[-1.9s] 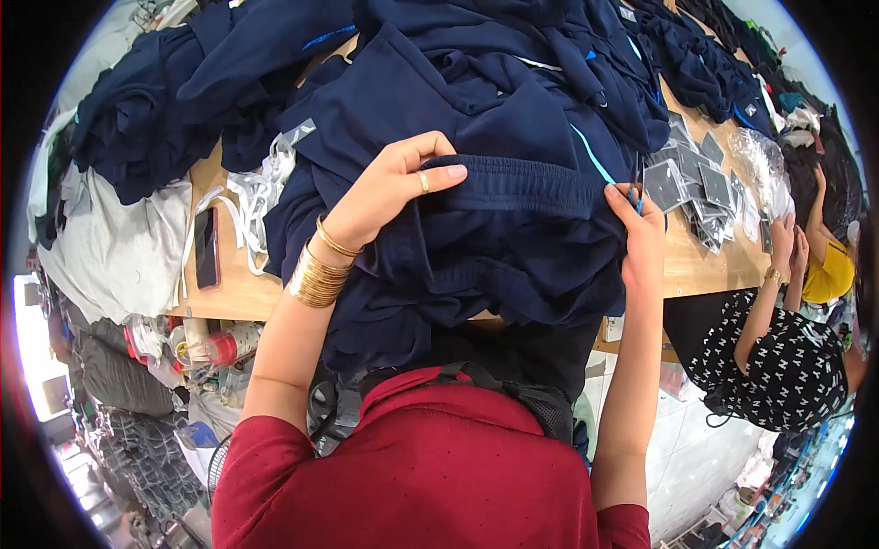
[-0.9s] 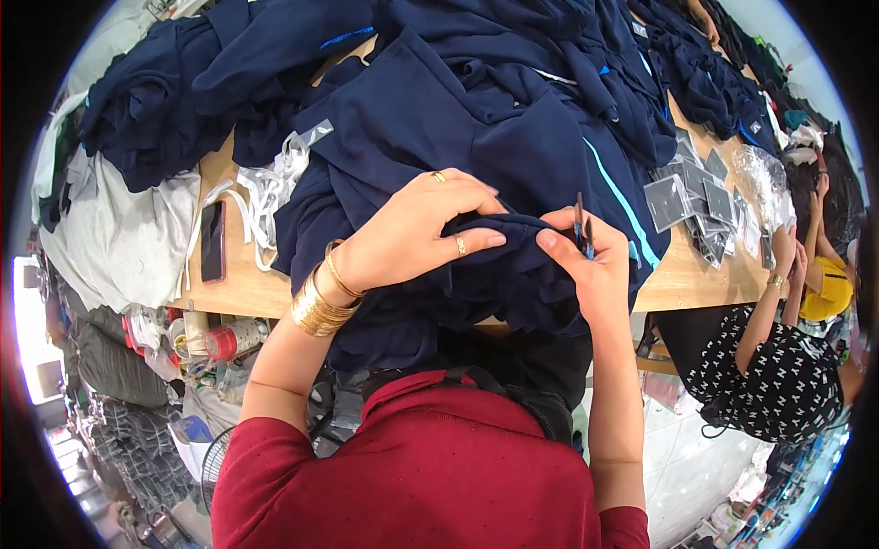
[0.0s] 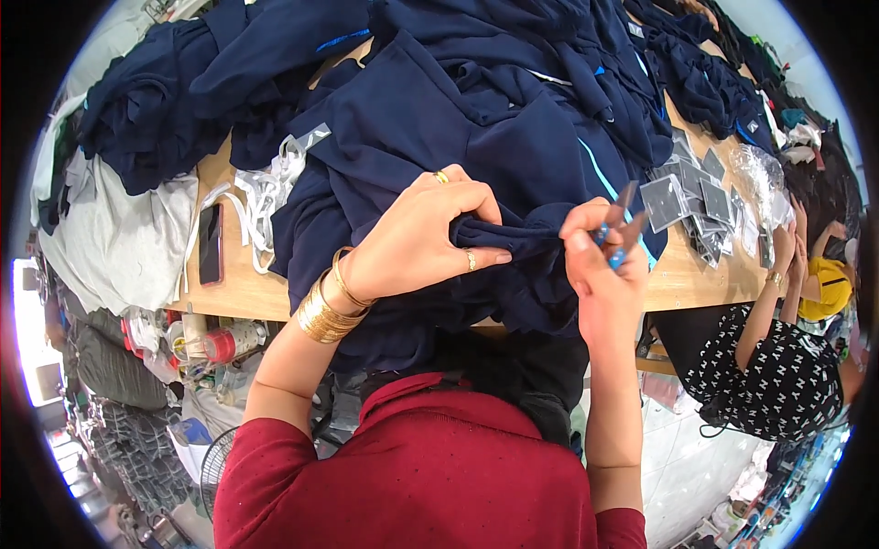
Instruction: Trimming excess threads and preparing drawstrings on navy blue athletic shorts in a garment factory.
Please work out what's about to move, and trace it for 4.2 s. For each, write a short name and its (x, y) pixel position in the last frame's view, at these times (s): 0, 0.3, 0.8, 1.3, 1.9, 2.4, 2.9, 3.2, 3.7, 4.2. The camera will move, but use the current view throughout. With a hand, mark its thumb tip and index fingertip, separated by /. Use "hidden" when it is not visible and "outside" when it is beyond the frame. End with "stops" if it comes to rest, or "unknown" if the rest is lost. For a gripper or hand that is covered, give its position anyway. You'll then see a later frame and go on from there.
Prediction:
navy shorts with light blue stripe: (508, 226) (510, 227) (512, 228) (514, 231) (515, 233) (512, 234) (507, 233) (505, 233) (500, 234) (488, 246)
blue-handled thread snips: (619, 231) (551, 270) (589, 231) (572, 227) (559, 246) (550, 242) (533, 232) (529, 230) (524, 231) (545, 264)
left hand: (499, 260)/(487, 228) (508, 260)/(496, 228) (506, 249)/(490, 218) (516, 224)/(512, 207) (520, 207)/(510, 207) (519, 207)/(511, 211) (515, 199)/(513, 203) (513, 199)/(510, 205) (512, 198)/(508, 202) (432, 325)/(419, 276)
right hand: (562, 237)/(564, 233) (523, 252)/(523, 230) (550, 233)/(551, 207) (534, 235)/(540, 217) (547, 252)/(570, 242) (545, 251)/(563, 236) (529, 240)/(553, 232) (529, 243)/(552, 232) (527, 243)/(549, 230) (534, 272)/(523, 246)

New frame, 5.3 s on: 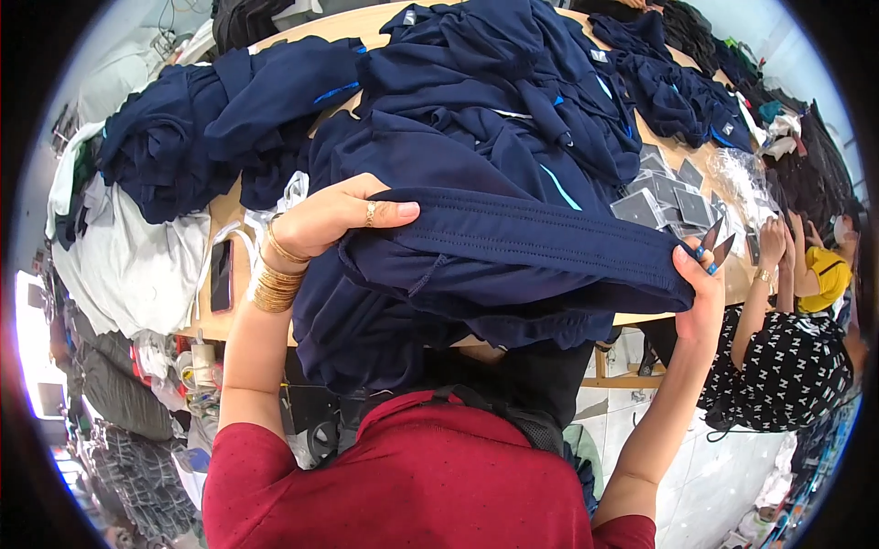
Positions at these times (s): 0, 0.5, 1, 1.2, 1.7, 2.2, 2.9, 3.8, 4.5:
navy shorts with light blue stripe: (515, 254) (508, 253) (498, 254) (508, 251) (505, 241) (504, 248) (502, 240) (490, 258) (460, 270)
blue-handled thread snips: (711, 250) (696, 246) (559, 236) (683, 201) (696, 233) (704, 257) (740, 251) (637, 300) (643, 279)
left hand: (414, 206)/(404, 222) (417, 189)/(411, 203) (487, 253)/(480, 243) (409, 208)/(438, 174) (316, 194)/(314, 191) (347, 184)/(339, 187) (331, 209)/(365, 182) (359, 260)/(379, 223) (394, 325)/(424, 299)
right hand: (676, 248)/(681, 245) (665, 253)/(663, 244) (527, 241)/(530, 221) (659, 196)/(654, 192) (721, 248)/(708, 238) (681, 239)/(674, 237) (723, 230)/(718, 230) (616, 292)/(619, 281) (640, 284)/(658, 266)

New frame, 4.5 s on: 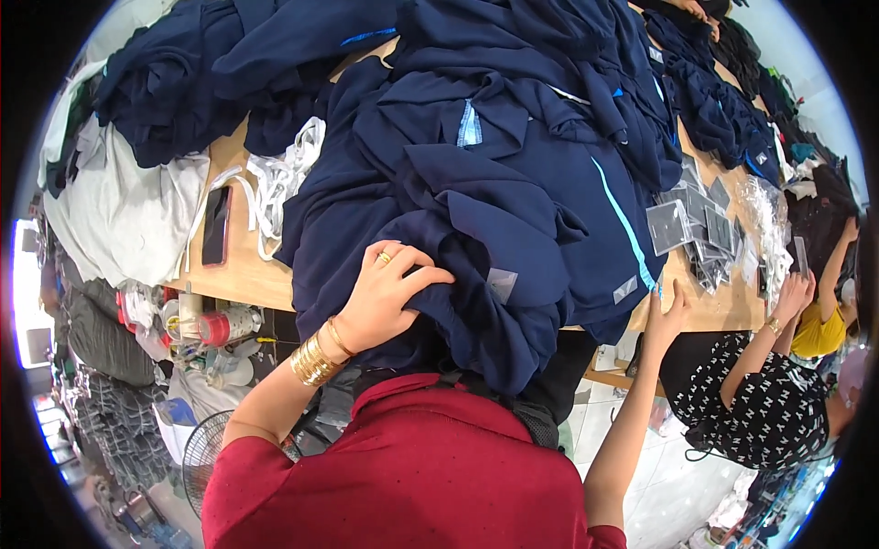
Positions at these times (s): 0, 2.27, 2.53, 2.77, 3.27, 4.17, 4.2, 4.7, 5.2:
navy shorts with light blue stripe: (488, 254) (697, 154) (558, 171) (465, 199) (609, 240) (630, 125) (619, 123) (525, 206) (519, 207)
left hand: (406, 303)/(445, 281) (469, 219)/(459, 172) (316, 159)/(330, 141) (377, 106)/(408, 102) (657, 159)/(668, 111) unknown

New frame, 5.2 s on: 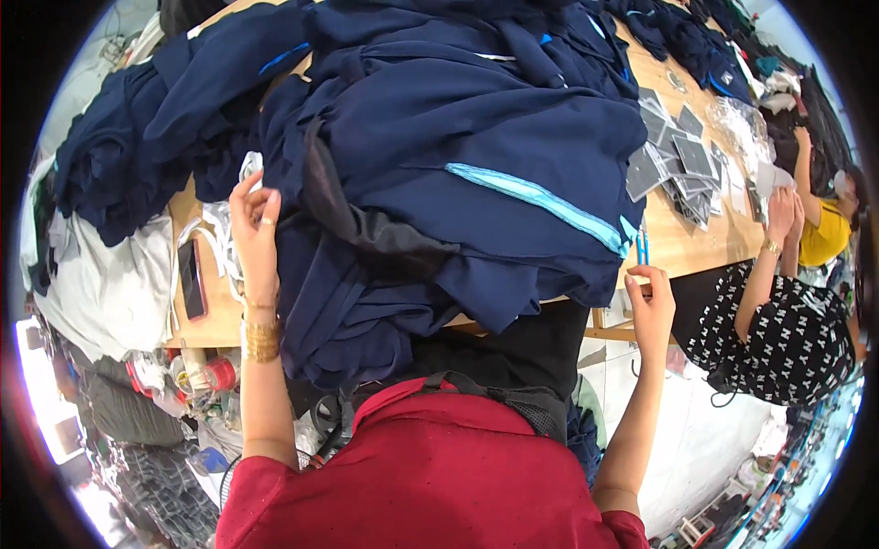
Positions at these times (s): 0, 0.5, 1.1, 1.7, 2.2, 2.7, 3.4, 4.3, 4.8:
navy shorts with light blue stripe: (474, 192) (474, 192) (474, 192) (476, 165) (496, 176) (491, 179) (468, 228) (454, 211) (461, 215)
left hand: (275, 196)/(261, 171) (326, 199)/(291, 165) (428, 217)/(423, 192) (608, 248)/(604, 242) (220, 133)/(206, 117) (285, 153)/(294, 150) (303, 260)/(304, 244) (338, 241)/(331, 219) (353, 276)/(351, 216)
right hand: (628, 279)/(632, 271) (643, 268)/(646, 262) (636, 247)/(639, 243) (630, 237)/(646, 232) (641, 244)/(660, 234) (624, 228)/(613, 236) (601, 343)/(598, 338) (615, 273)/(615, 269) (372, 283)/(366, 262)

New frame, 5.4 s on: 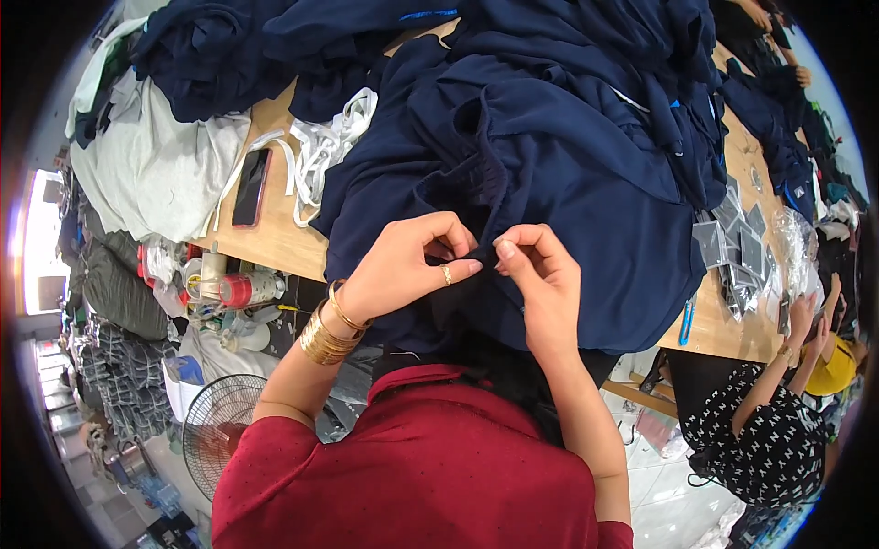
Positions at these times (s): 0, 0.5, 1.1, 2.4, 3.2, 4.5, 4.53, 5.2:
navy shorts with light blue stripe: (563, 226) (581, 226) (624, 245) (643, 257) (618, 242) (543, 231) (552, 240) (552, 240)
long white drawstring: (327, 145) (327, 145) (327, 145) (327, 145) (327, 145) (327, 145) (330, 142) (288, 114)
left hand: (472, 269)/(457, 251) (507, 269)/(501, 241) (605, 286)/(610, 285) (626, 324)/(691, 232) (617, 262)/(627, 241) (361, 156)/(350, 140) (321, 149)/(307, 141) (259, 30)/(284, 20)
right hand: (504, 246)/(504, 243) (564, 255)/(570, 252) (669, 274)/(667, 278) (649, 289)/(672, 287) (644, 279)/(665, 273) (619, 294)/(647, 251) (620, 304)/(649, 256) (690, 302)/(697, 300)

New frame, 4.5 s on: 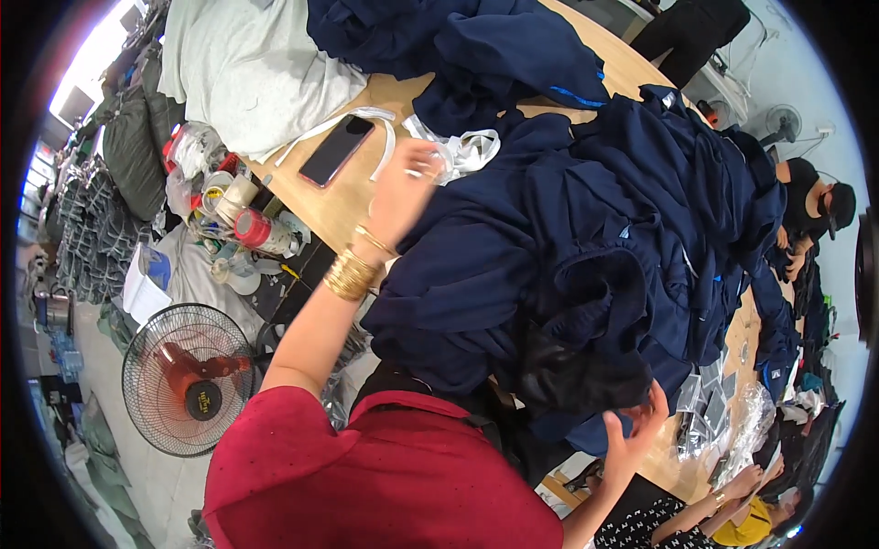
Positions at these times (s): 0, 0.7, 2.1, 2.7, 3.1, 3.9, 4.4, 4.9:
blue-handled thread snips: hidden (648, 430) (666, 458) (732, 274) (665, 141) (684, 126) (811, 163) (673, 73)
long white drawstring: (439, 156) (436, 115) (420, 145) (536, 103) (542, 117) (538, 122) (636, 129) (587, 118)
left hand: (443, 164)/(431, 147) (484, 32)/(500, 38) (402, 130)/(406, 122) (653, 18)/(640, 18) (626, 51)/(617, 53) (601, 61)/(592, 40) (489, 108)/(488, 128) (607, 22)/(598, 51)
right hand: (613, 410)/(649, 382) (647, 428)/(653, 429) (686, 459)/(677, 456) (694, 254)/(695, 225) (603, 113)/(596, 107) (640, 85)/(602, 90) (821, 115)/(795, 87) (622, 38)/(611, 51)

